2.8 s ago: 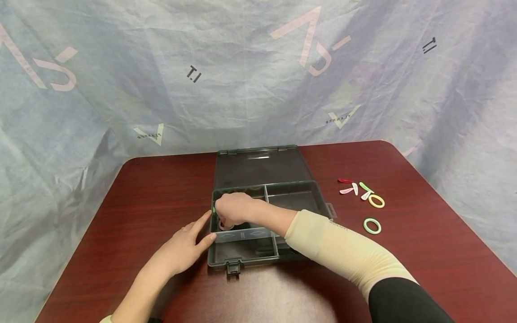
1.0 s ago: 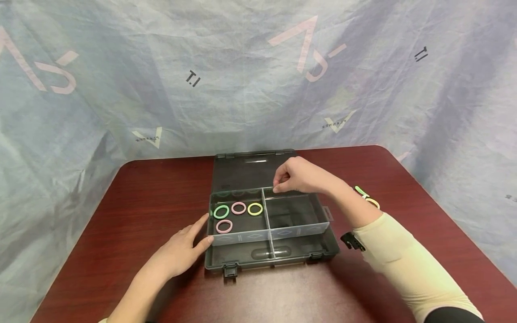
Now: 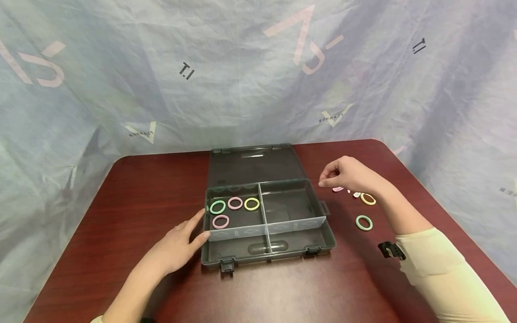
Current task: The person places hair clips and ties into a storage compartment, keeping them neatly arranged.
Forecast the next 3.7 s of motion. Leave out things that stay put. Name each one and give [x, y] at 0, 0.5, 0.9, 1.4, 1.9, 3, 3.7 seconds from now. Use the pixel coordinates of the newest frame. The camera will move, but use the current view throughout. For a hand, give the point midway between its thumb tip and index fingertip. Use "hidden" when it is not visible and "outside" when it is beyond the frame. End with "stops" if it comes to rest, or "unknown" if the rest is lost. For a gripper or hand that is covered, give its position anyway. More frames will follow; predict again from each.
yellow hair tie: [368, 198] [368, 198] [368, 198] [368, 198] [368, 198] [329, 179] hidden
right hand: [325, 186] [349, 192] [363, 196] [368, 201] [373, 204] [336, 187] unknown

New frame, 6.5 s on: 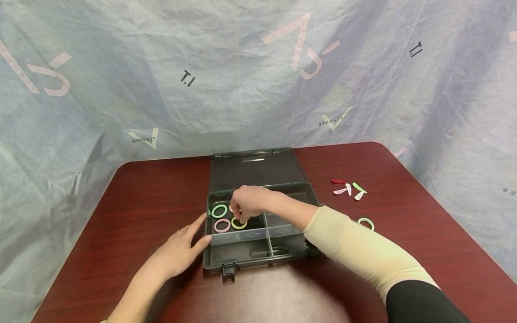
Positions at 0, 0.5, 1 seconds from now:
right hand: [244, 221] [265, 205] unknown

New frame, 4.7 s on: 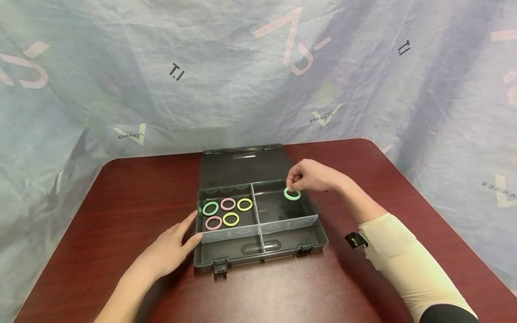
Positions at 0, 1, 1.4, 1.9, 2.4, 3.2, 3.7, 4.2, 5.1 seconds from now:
green hair tie: [292, 194] [246, 208] [245, 212] stops
right hand: [294, 190] [245, 202] [243, 208] [244, 211] [246, 206] [277, 189] [303, 186] [321, 184] [329, 188]

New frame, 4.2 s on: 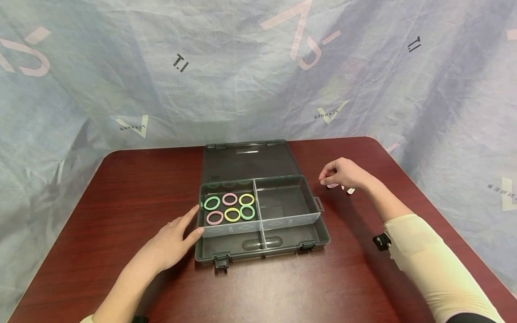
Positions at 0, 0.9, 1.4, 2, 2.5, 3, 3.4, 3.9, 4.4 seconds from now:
pink hair clip: [333, 186] [333, 186] [333, 187] [334, 188] [312, 179] [285, 189] [274, 195] [271, 195] [265, 195]
right hand: [324, 182] [332, 186] [332, 187] [334, 187] [311, 179] [284, 188] [271, 195] [268, 195] [265, 197]

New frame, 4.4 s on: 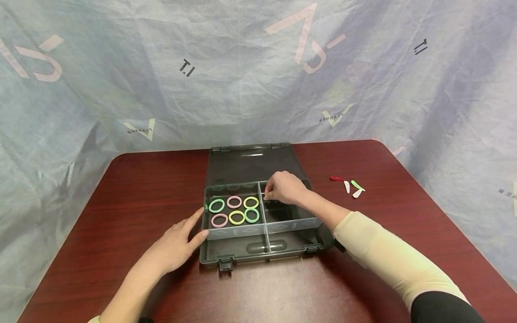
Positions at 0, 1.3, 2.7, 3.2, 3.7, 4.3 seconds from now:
white hair clip: [347, 186] [347, 186] [347, 186] [346, 185] [344, 182] [315, 172]
right hand: [269, 200] [279, 187] [349, 185] [350, 187] [349, 183] [323, 173]

